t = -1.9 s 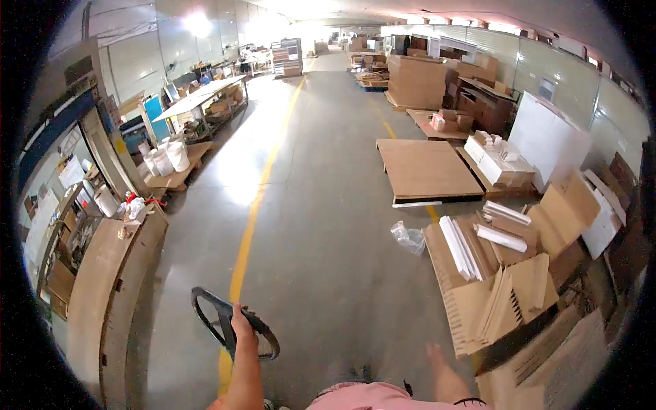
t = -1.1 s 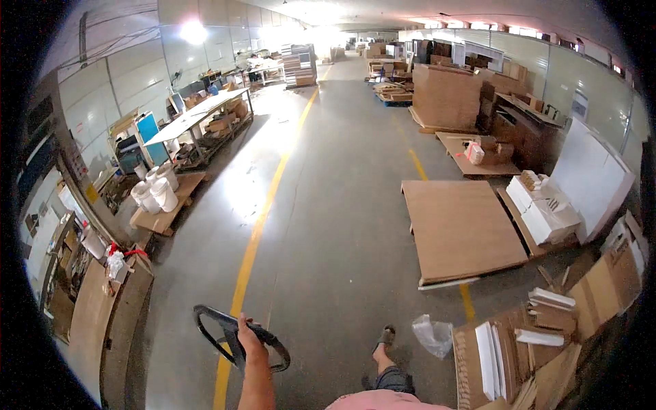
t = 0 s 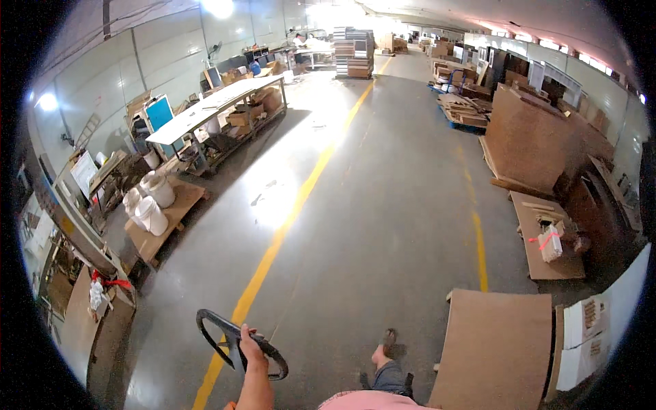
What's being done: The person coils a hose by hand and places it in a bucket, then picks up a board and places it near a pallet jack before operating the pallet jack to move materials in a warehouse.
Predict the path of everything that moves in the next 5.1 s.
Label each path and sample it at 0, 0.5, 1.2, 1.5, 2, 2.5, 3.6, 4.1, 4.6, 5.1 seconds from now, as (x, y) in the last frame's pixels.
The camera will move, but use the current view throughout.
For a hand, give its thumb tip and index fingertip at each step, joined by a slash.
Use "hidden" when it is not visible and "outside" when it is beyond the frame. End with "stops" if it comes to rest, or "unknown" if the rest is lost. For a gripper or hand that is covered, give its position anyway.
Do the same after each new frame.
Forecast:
orange pallet jack: (236, 351) (290, 226) (333, 136) (349, 116) (357, 94) (357, 88) (364, 63) (365, 56) (358, 48) (347, 55)
left hand: (241, 324)/(254, 330) (286, 213)/(295, 220) (336, 145)/(342, 149) (354, 125)/(359, 129) (362, 102)/(366, 104) (364, 97)/(368, 99) (366, 71)/(369, 72) (363, 62)/(364, 63) (352, 50)/(353, 51) (345, 48)/(347, 47)
right hand: (423, 398)/(422, 401) (428, 212)/(428, 214) (424, 191)/(425, 192) (412, 154)/(412, 156) (402, 116)/(402, 117) (406, 112)/(407, 114) (397, 84)/(398, 85) (383, 73)/(383, 74) (370, 69)/(370, 70) (361, 69)/(361, 69)

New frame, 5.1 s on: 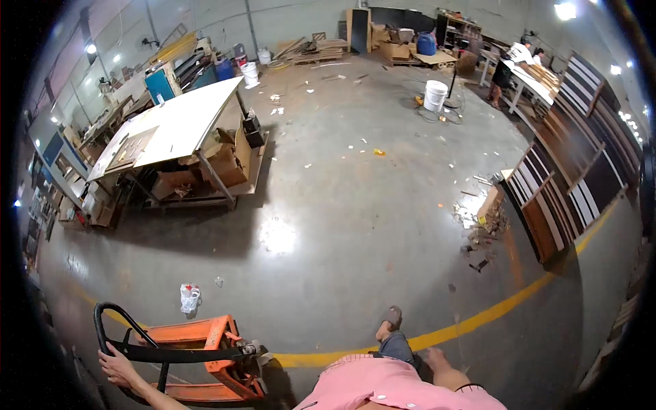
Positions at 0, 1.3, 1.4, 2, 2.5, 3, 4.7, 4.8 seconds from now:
orange pallet jack: (200, 357) (281, 273) stops
left hand: (109, 341)/(100, 350) (362, 150)/(356, 147) (371, 139)/(366, 141) (343, 108)/(342, 111) (330, 77)/(330, 80) (323, 74)/(323, 78) (304, 52)/(303, 54) (305, 52)/(304, 54)
right hand: (429, 349)/(427, 350) (424, 147)/(423, 150) (419, 132)/(418, 135) (387, 92)/(387, 95) (372, 79)/(372, 81) (344, 59)/(345, 60) (316, 68)/(319, 67) (316, 69)/(318, 69)

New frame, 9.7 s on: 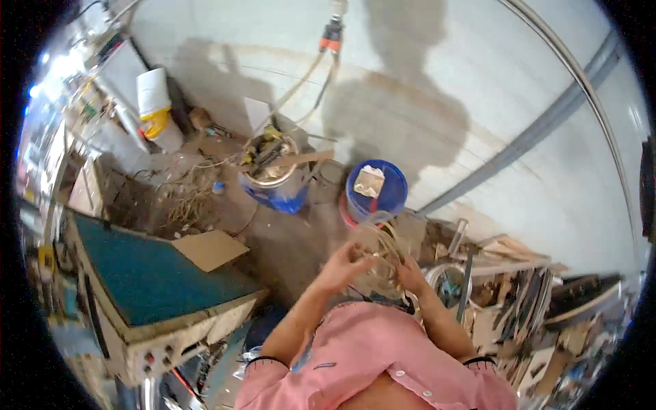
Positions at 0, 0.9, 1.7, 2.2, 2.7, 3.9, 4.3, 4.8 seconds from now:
coiled translucent hose: (381, 256) (401, 57) (338, 142) (342, 143) (356, 161) hidden hidden hidden
left hand: (376, 256)/(372, 245) (424, 90)/(416, 79) (351, 167)/(350, 158) (328, 178)/(316, 172) (328, 196)/(325, 191) (412, 291)/(408, 288) (446, 313)/(441, 310) (473, 332)/(470, 325)
right hand: (392, 260)/(393, 254) (395, 62)/(390, 66) (384, 160)/(380, 157) (363, 153)/(362, 150) (393, 305)/(392, 308) (372, 374)/(370, 371) (362, 386)/(360, 384) (423, 401)/(418, 400)

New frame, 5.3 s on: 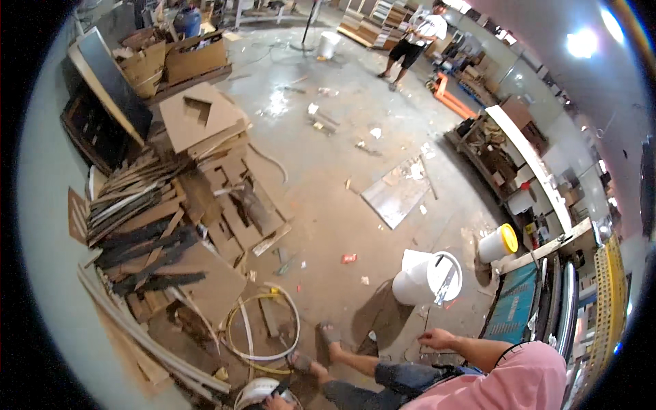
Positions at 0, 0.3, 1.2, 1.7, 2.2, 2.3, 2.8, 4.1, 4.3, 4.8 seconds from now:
long thin dark wood strip: (277, 393) (284, 380) (331, 295) (368, 232) (515, 206) (567, 179) (476, 157) (409, 114) (408, 104) (397, 89)
left hand: (288, 396)/(275, 390) (273, 394)/(265, 391) (293, 280)/(309, 279) (321, 183)/(334, 193) (398, 143)/(397, 157) (393, 141)/(393, 153) (375, 103)/(373, 112) (350, 63)/(350, 68) (352, 50)/(350, 54) (353, 59)/(351, 63)
right hand: (421, 342)/(420, 338) (412, 346)/(413, 343) (410, 301)/(411, 288) (436, 244)/(431, 248) (515, 200)/(512, 209) (545, 182)/(543, 190) (465, 165)/(463, 168) (410, 111)/(409, 114) (409, 104)/(408, 106) (399, 80)/(397, 85)

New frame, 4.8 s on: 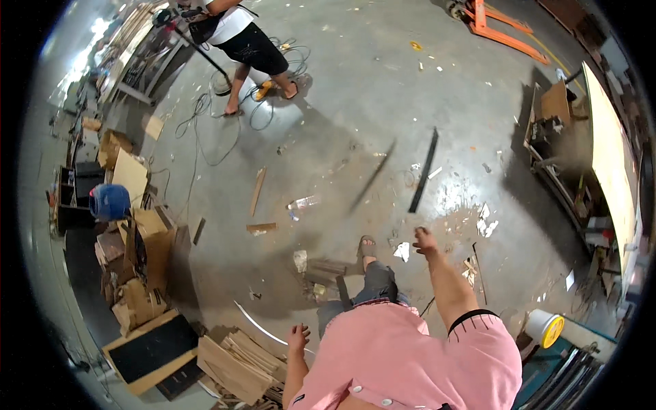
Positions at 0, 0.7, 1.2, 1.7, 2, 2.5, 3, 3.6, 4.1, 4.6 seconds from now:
left hand: (300, 321)/(302, 322) (312, 266)/(313, 269) (306, 116)/(308, 121) (341, 107)/(342, 114) (354, 145)/(355, 148) (400, 167)/(403, 168) (322, 252)/(327, 252) (272, 307)/(281, 306) (228, 309)/(232, 309) (197, 229)/(201, 229)
right hand: (419, 229)/(418, 229) (424, 211)/(423, 210) (435, 151)/(433, 153) (449, 100)/(447, 103) (425, 22)/(424, 25) (400, 69)/(401, 72) (311, 131)/(315, 132) (241, 205)/(246, 206) (288, 227)/(293, 228) (320, 225)/(322, 225)

